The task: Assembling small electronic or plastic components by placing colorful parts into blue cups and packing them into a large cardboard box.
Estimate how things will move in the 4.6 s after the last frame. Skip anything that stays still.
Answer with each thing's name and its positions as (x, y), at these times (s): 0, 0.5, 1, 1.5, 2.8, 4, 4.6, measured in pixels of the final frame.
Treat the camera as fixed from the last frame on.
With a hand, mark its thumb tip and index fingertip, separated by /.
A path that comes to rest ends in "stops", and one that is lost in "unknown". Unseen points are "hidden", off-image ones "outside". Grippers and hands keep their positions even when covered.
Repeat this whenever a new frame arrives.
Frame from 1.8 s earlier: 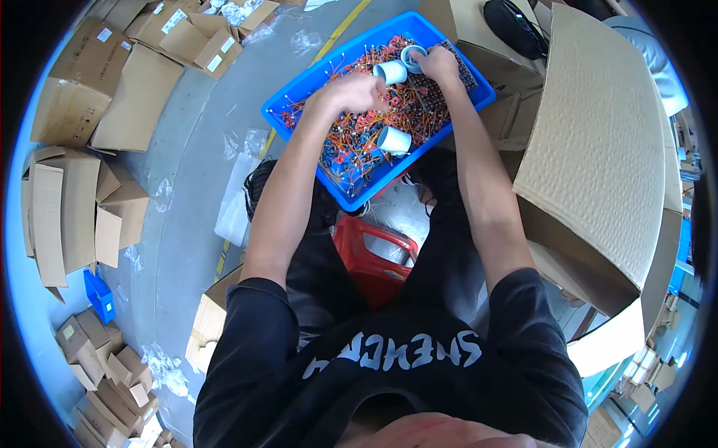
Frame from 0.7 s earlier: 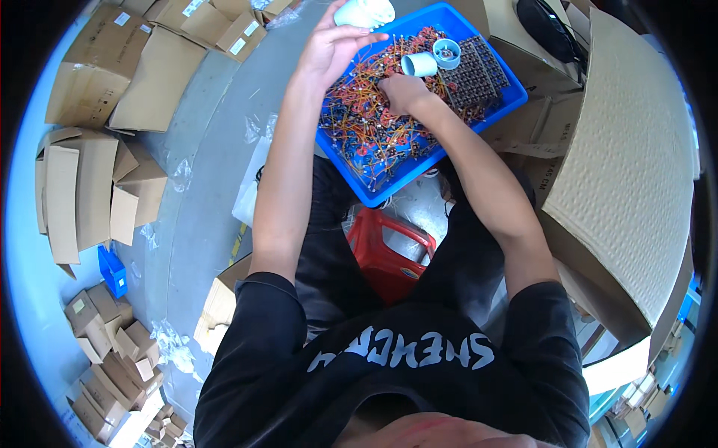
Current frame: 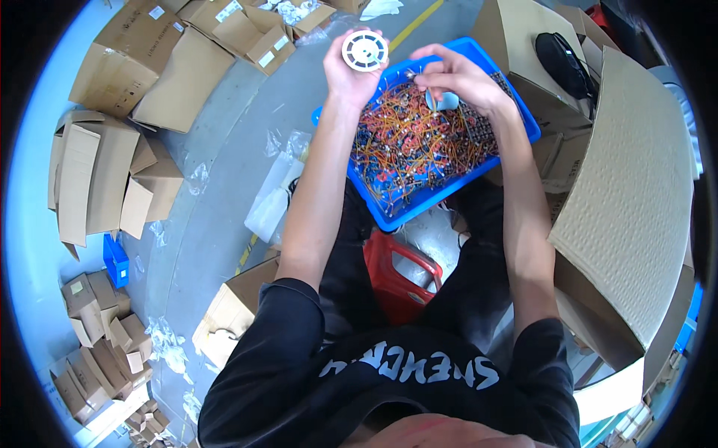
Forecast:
light blue plastic cup: (365, 52) (382, 37) (400, 42) (378, 47) (387, 35) (380, 48) (388, 48)
small circuit board with orange wire: (413, 76) (429, 53) (456, 34) (425, 45) (430, 43) (423, 53) hidden
left hand: (341, 32)/(365, 27) (361, 30)/(380, 23) (400, 38)/(400, 29) (354, 33)/(376, 32) (353, 23)/(392, 22) (355, 27)/(396, 47) (360, 28)/(401, 45)
right hand: (419, 83)/(412, 70) (432, 34)/(423, 24) (469, 31)/(460, 22) (418, 45)/(412, 29) (423, 42)/(414, 35) (421, 50)/(414, 41) (414, 51)/(408, 42)

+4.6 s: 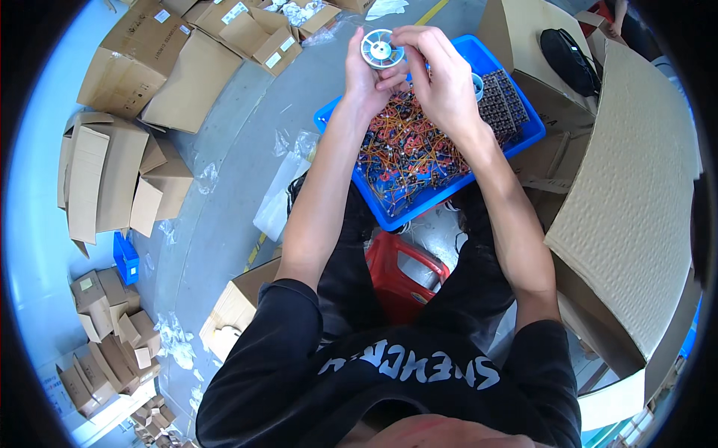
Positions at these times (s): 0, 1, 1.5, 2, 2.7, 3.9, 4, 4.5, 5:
light blue plastic cup: (381, 49) (385, 45) (397, 50) (405, 47) (401, 51) (395, 50) (397, 45) (385, 60) (388, 65)
small circuit board with orange wire: hidden hidden (432, 54) (439, 54) (438, 57) (419, 46) (421, 41) (392, 57) (397, 63)
left hand: (357, 30)/(397, 46) (359, 28)/(402, 43) (369, 29)/(408, 29) (370, 31)/(404, 21) (373, 37)/(400, 33) (363, 38)/(388, 30) (365, 35)/(393, 24) (367, 41)/(400, 36) (371, 40)/(405, 40)
right hand: (408, 51)/(401, 42) (408, 53)/(400, 45) (418, 53)/(428, 43) (421, 54)/(424, 43) (420, 55)/(420, 47) (415, 52)/(422, 40) (418, 48)/(424, 37) (397, 66)/(405, 52) (397, 76)/(408, 64)

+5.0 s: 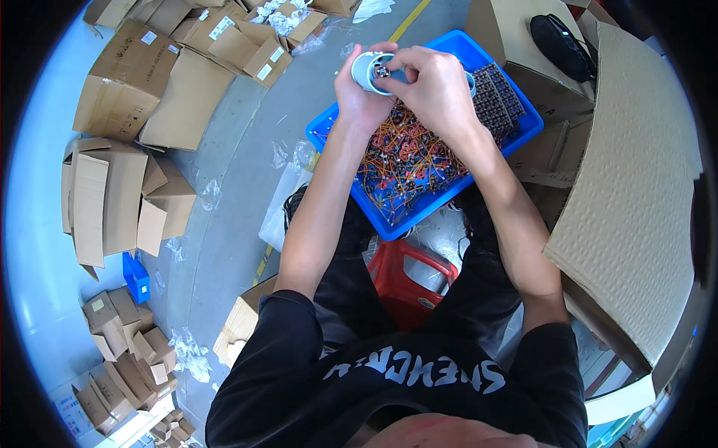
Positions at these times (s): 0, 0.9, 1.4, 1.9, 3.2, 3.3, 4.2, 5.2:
light blue plastic cup: (374, 73) (375, 73) (382, 78) (381, 73) (367, 76) (367, 76) (387, 73) (408, 77)
small circuit board with orange wire: (381, 71) (382, 71) (391, 78) (382, 73) (376, 74) (375, 74) (389, 72) (452, 97)
left hand: (353, 48)/(388, 45) (356, 50)/(384, 51) (368, 55)/(395, 56) (360, 56)/(382, 50) (340, 54)/(375, 53) (340, 54)/(374, 52) (342, 47)/(379, 42) (386, 53)/(391, 53)
right hand: (383, 85)/(393, 70) (388, 82)/(393, 72) (395, 88)/(401, 80) (411, 69)/(414, 59) (375, 88)/(390, 81) (376, 88)/(390, 80) (385, 80)/(393, 58) (406, 83)/(404, 55)

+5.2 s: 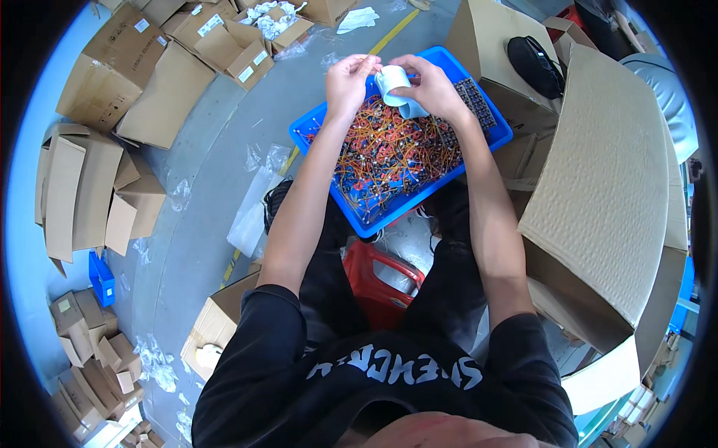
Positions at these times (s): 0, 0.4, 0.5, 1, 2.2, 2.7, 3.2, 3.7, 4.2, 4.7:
light blue plastic cup: (394, 85) (437, 89) (448, 120) stops
light blue plastic cup: hidden hidden hidden hidden hidden hidden (346, 90) (327, 75) (325, 68) (332, 61)
small circuit board with orange wire: (430, 108) (443, 116) (448, 119) hidden hidden (450, 120) stops
small circuit board with orange wire: hidden hidden hidden hidden hidden hidden hidden hidden (393, 118) (397, 72)
left hand: (377, 61)/(381, 62) (406, 91)/(410, 90) (403, 109)/(406, 106) (393, 129)/(392, 125) (412, 136)/(409, 127) (408, 127)/(404, 125) (348, 57)/(375, 66) (308, 48)/(322, 53) (298, 55)/(317, 47) (308, 53)/(327, 43)
right hand: (392, 91)/(392, 65) (430, 92)/(444, 74) (443, 114)/(454, 101) (432, 223)/(430, 228) (632, 280)/(631, 277) (653, 373)/(678, 333) (360, 117)/(350, 109) (374, 157)/(365, 151) (389, 126)/(391, 120) (394, 79)/(400, 67)

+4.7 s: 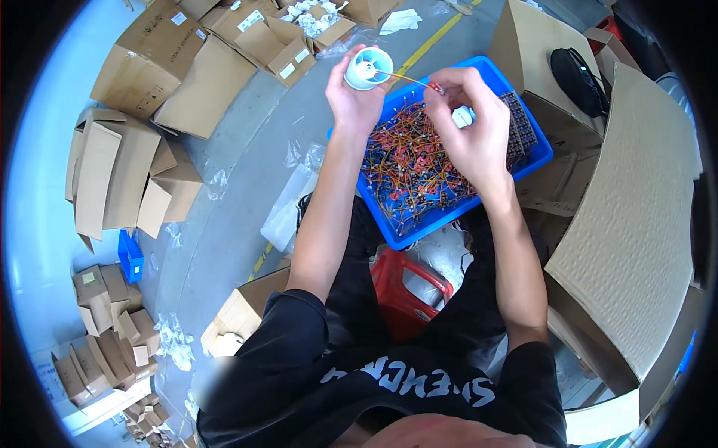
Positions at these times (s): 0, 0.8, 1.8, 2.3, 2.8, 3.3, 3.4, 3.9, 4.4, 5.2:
light blue plastic cup: (368, 68) (364, 77) (389, 83) (397, 81) (386, 80) (389, 81) (388, 80) (395, 83) (390, 86) (389, 87)
small circuit board with orange wire: (433, 86) (403, 84) (399, 83) (411, 82) (394, 81) (400, 82) (403, 81) (402, 85) stops
left hand: (343, 59)/(363, 49) (337, 64)/(357, 53) (368, 61)/(395, 53) (367, 58)/(400, 54) (362, 61)/(398, 59) (356, 56)/(393, 54) (353, 55)/(391, 54) (367, 61)/(407, 59) (366, 61)/(404, 60) (361, 63)/(400, 61)
right hand: (430, 94)/(436, 81) (400, 91)/(409, 79) (405, 94)/(411, 78) (415, 93)/(418, 80) (406, 83)/(405, 74) (409, 92)/(406, 79) (407, 91)/(406, 78) (408, 85)/(412, 81) (402, 95)/(404, 82) (400, 98)/(406, 84)

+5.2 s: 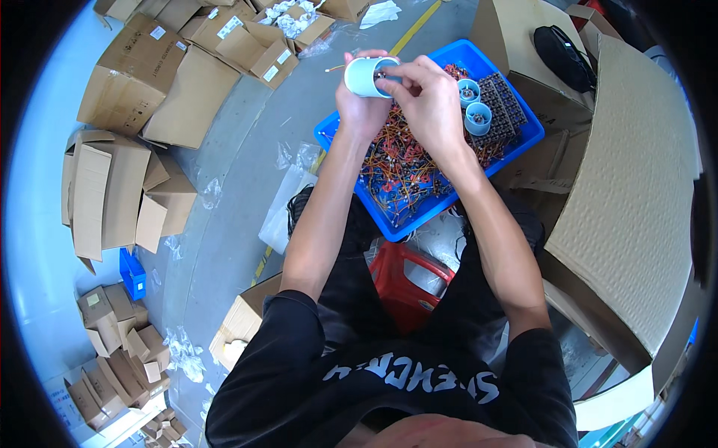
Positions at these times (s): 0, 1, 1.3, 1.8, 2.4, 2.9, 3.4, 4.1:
light blue plastic cup: (371, 77) (404, 63) (399, 65) (412, 80) (458, 79) (495, 100) stops
small circuit board with orange wire: (380, 75) (405, 63) (403, 71) hidden hidden (495, 100) stops
left hand: (342, 56)/(381, 50) (384, 55)/(395, 54) (407, 68)/(394, 52) (393, 60)/(403, 56) (432, 77)/(436, 77) (427, 89)/(429, 86) (417, 135)/(419, 117) (407, 146)/(405, 127)
right hand: (384, 87)/(389, 73) (407, 66)/(419, 44) (407, 70)/(416, 48) (418, 84)/(421, 51) (456, 81)/(469, 59) (512, 94)/(530, 89) (493, 397)/(496, 401) (643, 335)/(646, 338)

